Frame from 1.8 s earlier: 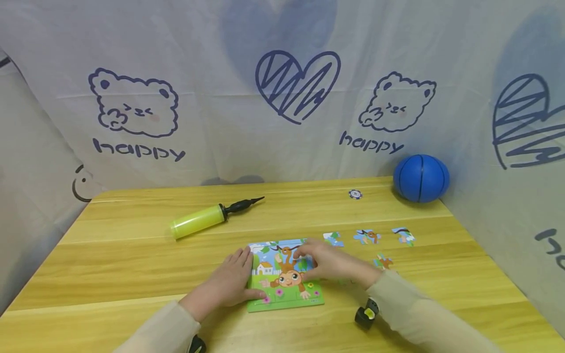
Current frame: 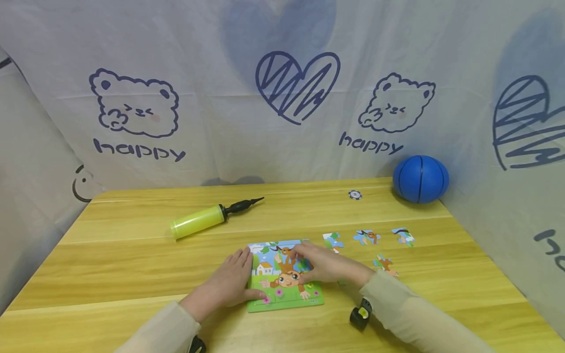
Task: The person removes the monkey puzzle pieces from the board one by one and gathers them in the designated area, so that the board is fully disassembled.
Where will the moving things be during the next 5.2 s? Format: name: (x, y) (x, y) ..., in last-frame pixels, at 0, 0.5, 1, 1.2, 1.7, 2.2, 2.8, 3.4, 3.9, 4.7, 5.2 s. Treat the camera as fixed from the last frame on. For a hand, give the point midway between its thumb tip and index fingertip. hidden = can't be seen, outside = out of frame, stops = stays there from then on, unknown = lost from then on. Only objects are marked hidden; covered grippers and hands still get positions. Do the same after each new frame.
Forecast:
blue and brown puzzle piece: (303, 265) (301, 263) (320, 261) (341, 257) (399, 257) (422, 265) stops
right hand: (291, 267) (291, 261) (321, 247) (341, 245) (393, 243) (411, 252) (413, 250) (383, 237) (315, 254) (267, 288) (265, 287)

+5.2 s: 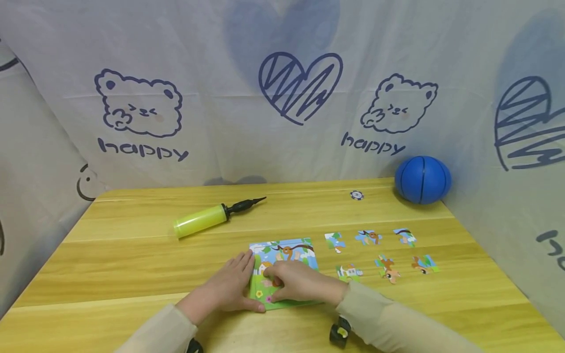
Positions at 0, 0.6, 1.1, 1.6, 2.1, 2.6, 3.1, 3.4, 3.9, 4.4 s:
green puzzle piece with two flowers: (262, 290) (264, 289) (281, 287) (338, 302) (362, 316) stops
right hand: (267, 286) (266, 273) (284, 269) (333, 281) (354, 294) (356, 294) (336, 282) (306, 278) (292, 279) (292, 281)

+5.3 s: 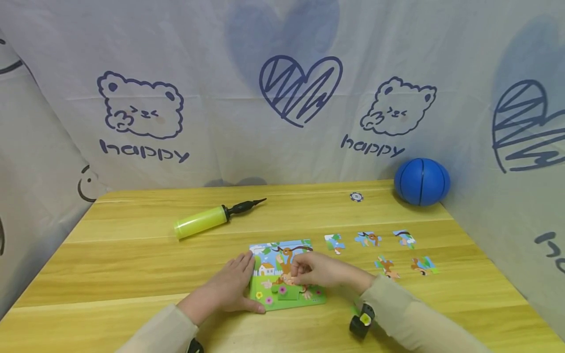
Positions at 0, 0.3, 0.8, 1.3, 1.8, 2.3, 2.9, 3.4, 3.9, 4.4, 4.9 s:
green puzzle piece with pink flower: (288, 290) (290, 286) (331, 280) (385, 293) (406, 309) stops
right hand: (291, 275) (295, 271) (332, 264) (381, 276) (399, 288) (398, 286) (351, 265) (313, 268) (304, 271) (304, 267) (304, 266)

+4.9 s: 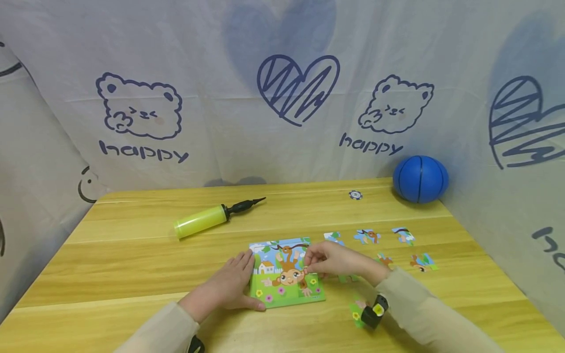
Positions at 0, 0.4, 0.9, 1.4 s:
green puzzle piece with monkey paw: (310, 283) (322, 279) (372, 274) (424, 285)
right hand: (304, 264) (318, 259) (365, 254) (411, 263)

